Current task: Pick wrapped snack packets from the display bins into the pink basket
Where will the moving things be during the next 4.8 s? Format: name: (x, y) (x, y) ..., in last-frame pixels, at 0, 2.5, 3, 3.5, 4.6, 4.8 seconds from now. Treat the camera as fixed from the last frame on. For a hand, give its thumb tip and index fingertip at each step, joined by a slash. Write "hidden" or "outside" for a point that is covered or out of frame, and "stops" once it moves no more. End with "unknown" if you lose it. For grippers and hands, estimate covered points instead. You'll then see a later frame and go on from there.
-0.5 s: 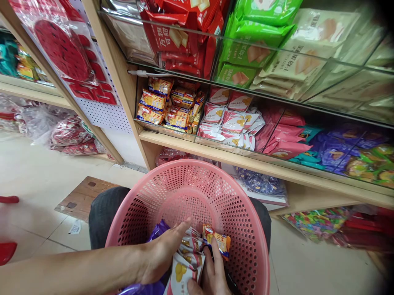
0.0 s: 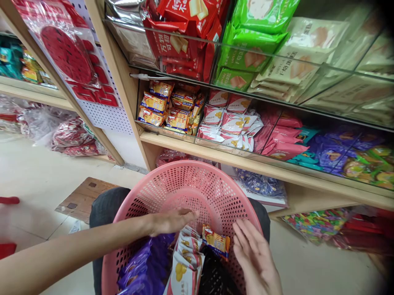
orange and blue snack packet: (151, 117) (151, 117) (147, 117) (160, 135) (161, 149) (156, 145)
left hand: (196, 215)/(197, 214) (150, 109)/(156, 98) (147, 103)/(147, 105) (160, 133)/(161, 134) (158, 147)/(163, 146) (153, 142)/(157, 141)

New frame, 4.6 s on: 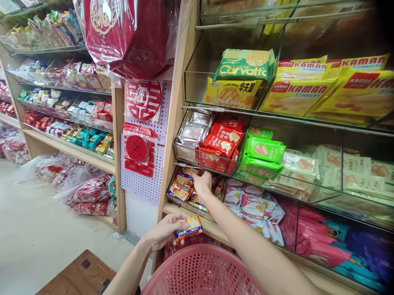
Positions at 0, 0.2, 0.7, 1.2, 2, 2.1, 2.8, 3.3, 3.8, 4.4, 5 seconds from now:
orange and blue snack packet: (189, 226) (185, 221) (187, 220) (186, 224) (183, 217) (183, 217) (184, 219) (186, 225) (193, 233) (196, 231) (212, 247)
orange and blue snack packet: hidden hidden (198, 201) (187, 215) (182, 213) (183, 213) (184, 215) (199, 221) (198, 229) (198, 229) (214, 245)
left hand: (189, 225)/(191, 223) (185, 218)/(186, 216) (179, 205)/(191, 212) (186, 217)/(190, 216) (182, 212)/(184, 214) (183, 212)/(185, 214) (184, 214)/(185, 217) (186, 213)/(192, 221) (190, 219)/(195, 222) (192, 223)/(197, 228) (215, 246)/(217, 242)

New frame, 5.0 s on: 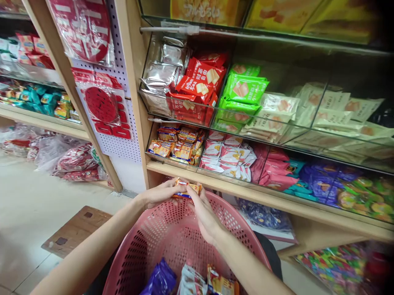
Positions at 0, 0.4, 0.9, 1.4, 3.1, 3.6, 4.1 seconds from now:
orange and blue snack packet: (188, 189) (224, 249) (234, 277) outside (224, 293) stops
orange and blue snack packet: (189, 188) (225, 247) (234, 275) outside (224, 291) stops
left hand: (189, 188)/(193, 186) (231, 248)/(230, 245) outside/(237, 278) outside/(239, 292) (238, 258)/(226, 272) (222, 280)/(223, 282) (216, 286)/(221, 284)
right hand: (191, 186)/(193, 180) (235, 248)/(234, 227) outside/(292, 291) outside/(248, 280) outside/(229, 279) stops

